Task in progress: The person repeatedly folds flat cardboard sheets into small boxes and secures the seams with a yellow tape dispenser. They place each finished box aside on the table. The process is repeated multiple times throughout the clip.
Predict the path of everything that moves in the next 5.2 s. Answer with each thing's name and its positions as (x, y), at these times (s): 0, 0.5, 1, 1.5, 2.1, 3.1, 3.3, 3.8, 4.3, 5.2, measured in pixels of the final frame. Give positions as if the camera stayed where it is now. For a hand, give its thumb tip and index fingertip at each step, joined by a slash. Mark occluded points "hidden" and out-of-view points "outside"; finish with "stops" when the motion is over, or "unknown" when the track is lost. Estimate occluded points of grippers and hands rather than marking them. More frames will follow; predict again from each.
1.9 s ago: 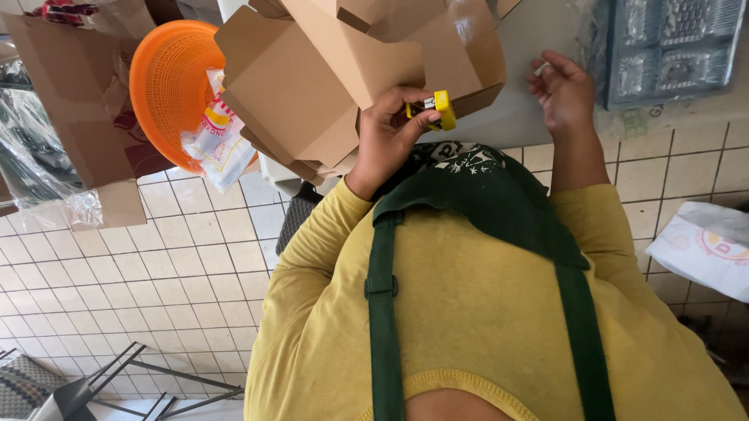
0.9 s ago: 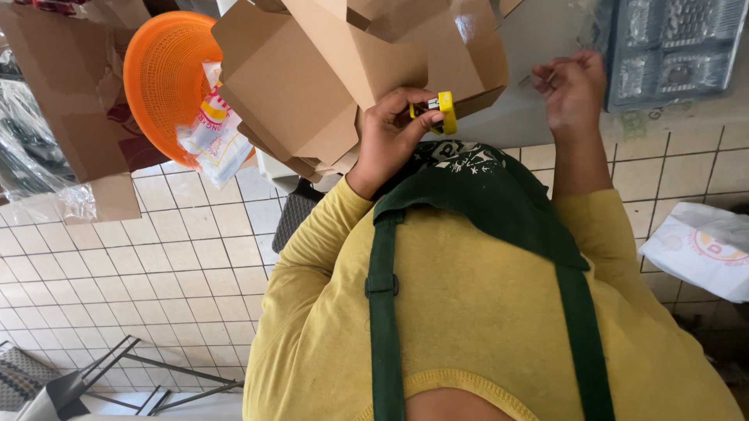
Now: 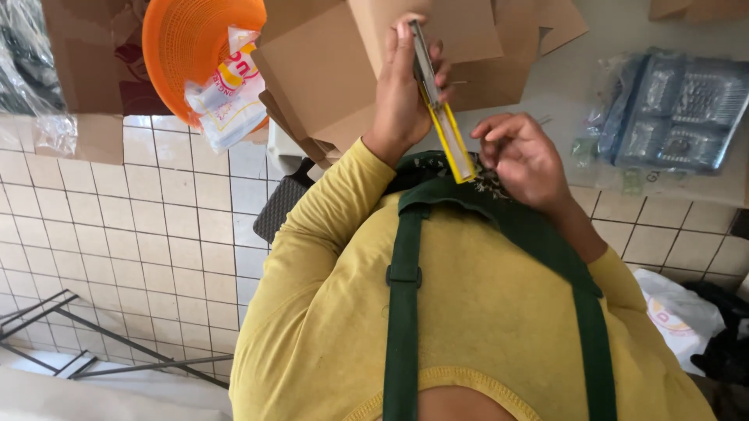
yellow stapler: (438, 108) (450, 134) (450, 138) (453, 139) (463, 118) (565, 72) (570, 57) (557, 26) (553, 20) (580, 49)
brown cardboard box: (445, 47) (445, 47) (445, 47) (445, 47) (445, 47) (461, 47) (462, 49) (458, 48) (460, 52) (398, 32)
small strip of staples: hidden (485, 81) (464, 80) (461, 88) hidden hidden hidden hidden hidden hidden
left hand: (396, 30)/(414, 21) (452, 58)/(475, 68) (462, 65)/(473, 84) (463, 74)/(475, 91) (455, 70)/(471, 69) (462, 94)/(494, 57) (455, 85)/(486, 44) (468, 97)/(493, 61) (461, 110)/(479, 78) (410, 96)/(376, 34)
right hand: (499, 156)/(503, 130) (497, 83)/(501, 66) (473, 69)/(470, 50) (463, 80)/(461, 21) (469, 155)/(462, 130) (555, 58)/(558, 48) (567, 41)/(566, 33) (546, 12)/(550, 6) (546, 8)/(545, 13) (564, 62)/(596, 34)

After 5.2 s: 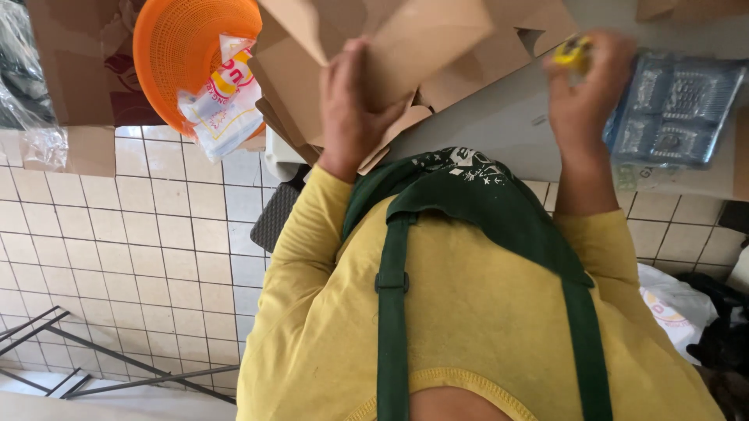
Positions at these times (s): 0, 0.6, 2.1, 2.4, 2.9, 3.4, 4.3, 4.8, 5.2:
yellow stapler: (571, 55) hidden hidden (497, 127) hidden hidden (538, 79) (500, 103) (490, 155)
brown cardboard box: (392, 41) (469, 67) (458, 93) (449, 92) (438, 99) (447, 102) (451, 102) (455, 102) (472, 105)
left hand: (406, 104)/(372, 44) (392, 167)/(331, 101) (395, 118)/(408, 96) (397, 120)/(411, 103) (437, 136)/(436, 130) (441, 138)/(459, 96) (462, 152)/(462, 137) (464, 163)/(455, 165) (450, 131)/(455, 120)
right hand: (556, 67)/(586, 40) (513, 117)/(550, 24) (499, 82)/(506, 58) (527, 66)/(549, 32) (463, 104)/(447, 102) (506, 149)/(507, 109) (512, 73)/(519, 75) (480, 91)/(487, 106) (475, 164)/(482, 138)

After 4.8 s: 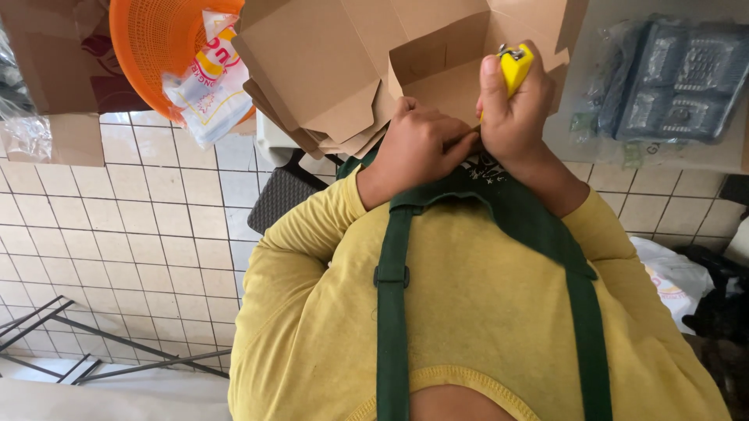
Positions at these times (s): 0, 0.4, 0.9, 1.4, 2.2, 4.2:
yellow stapler: (511, 70) (502, 127) (624, 59) (646, 80) stops
brown cardboard box: (462, 70) (480, 73) (378, 65) (350, 39) (380, 35) hidden
clear plastic compartment tray: (683, 82) (683, 82) (683, 82) (683, 82) outside hidden
left hand: (471, 138)/(462, 141) (456, 103)/(461, 90) (335, 48)/(351, 47) (312, 67)/(333, 42) (335, 54)/(330, 19) (437, 87)/(428, 58)
right hand: (489, 57)/(496, 74) (483, 139)/(491, 110) (574, 49)/(578, 47) (579, 86)/(614, 71) outside outside

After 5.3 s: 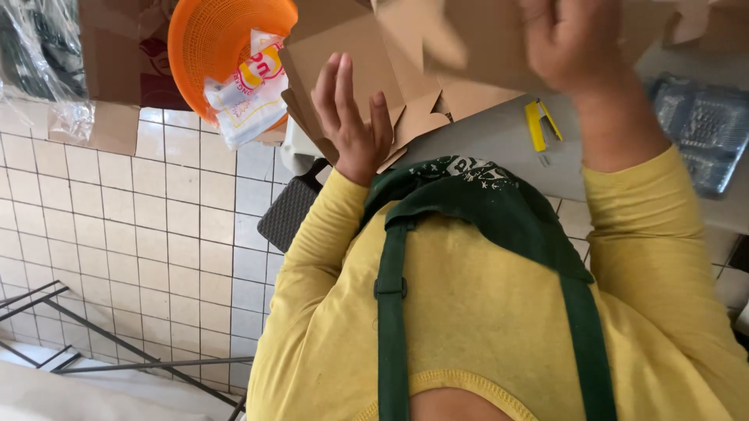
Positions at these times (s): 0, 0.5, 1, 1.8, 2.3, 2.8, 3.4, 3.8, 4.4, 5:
yellow stapler: (540, 123) (540, 123) (540, 123) (540, 123) hidden hidden (603, 102) (588, 67) (571, 66) (558, 61)
brown cardboard box: (491, 35) (457, 64) (448, 80) (461, 82) (458, 79) (469, 75) (469, 70) (463, 73) (469, 81) (465, 76)
left hand: (379, 89)/(351, 63) (403, 62)/(385, 30) (408, 71)/(393, 85) (423, 111)/(434, 91) (465, 136)/(474, 128) (483, 123)/(498, 107) (476, 115)/(504, 86) (480, 130)/(510, 103) (450, 122)/(483, 97) (471, 131)/(494, 116)
right hand: (523, 9)/(526, 16) (444, 136)/(464, 88) (446, 117)/(453, 114) (543, 88)/(557, 76) (509, 106)/(517, 101) (534, 103)/(537, 83) (575, 113)/(593, 94) (547, 61)/(545, 65) (559, 48)/(548, 59) (546, 49)/(531, 61)

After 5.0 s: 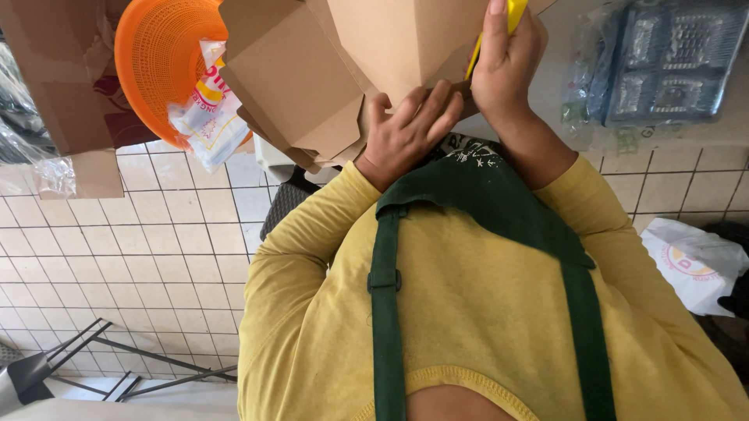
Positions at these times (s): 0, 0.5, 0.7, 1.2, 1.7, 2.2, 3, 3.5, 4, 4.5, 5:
yellow stapler: (497, 29) (459, 22) (449, 21) (332, 40) (332, 40) (332, 40) (332, 40) (332, 40) (450, 4) (441, 102) (411, 99)
brown cardboard box: (421, 53) (330, 52) (312, 56) (402, 44) (381, 70) (374, 72) (371, 77) (373, 81) (374, 78) (383, 78) (388, 76)
left hand: (439, 110)/(457, 90) (344, 112)/(287, 76) (342, 125)/(267, 96) (303, 112)/(258, 83) (320, 108)/(314, 110) (357, 91)/(345, 105) (367, 111)/(365, 94) (369, 110)/(355, 91) (376, 110)/(371, 74) (394, 110)/(394, 79) (410, 112)/(412, 83)

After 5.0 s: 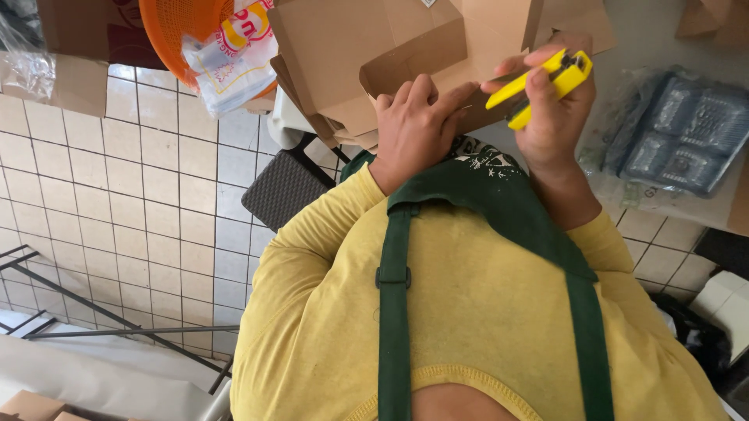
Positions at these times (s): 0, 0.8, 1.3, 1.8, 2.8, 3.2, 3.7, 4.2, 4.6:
yellow stapler: (544, 88) (542, 41) (486, 70) (513, 124) (693, 0) stops
brown cardboard box: (451, 70) (452, 73) (453, 73) (416, 90) outside (423, 5) (465, 18) (496, 27) (586, 87)
left hand: (459, 112)/(474, 84) (448, 118)/(442, 111) (458, 129)/(450, 133) (339, 43)/(346, 28) (320, 67)/(335, 35) (374, 61)/(377, 3) (414, 65)/outside (448, 45)/(465, 46) (536, 62)/(564, 61)
right hand: (537, 76)/(536, 63) (523, 29)/(525, 35) (478, 56)/(478, 74) (457, 129)/(478, 121) (597, 149)/(610, 153) (623, 134)/(629, 144) (670, 136)/(676, 140) (616, 119)/(638, 116) (623, 112)/(624, 115)

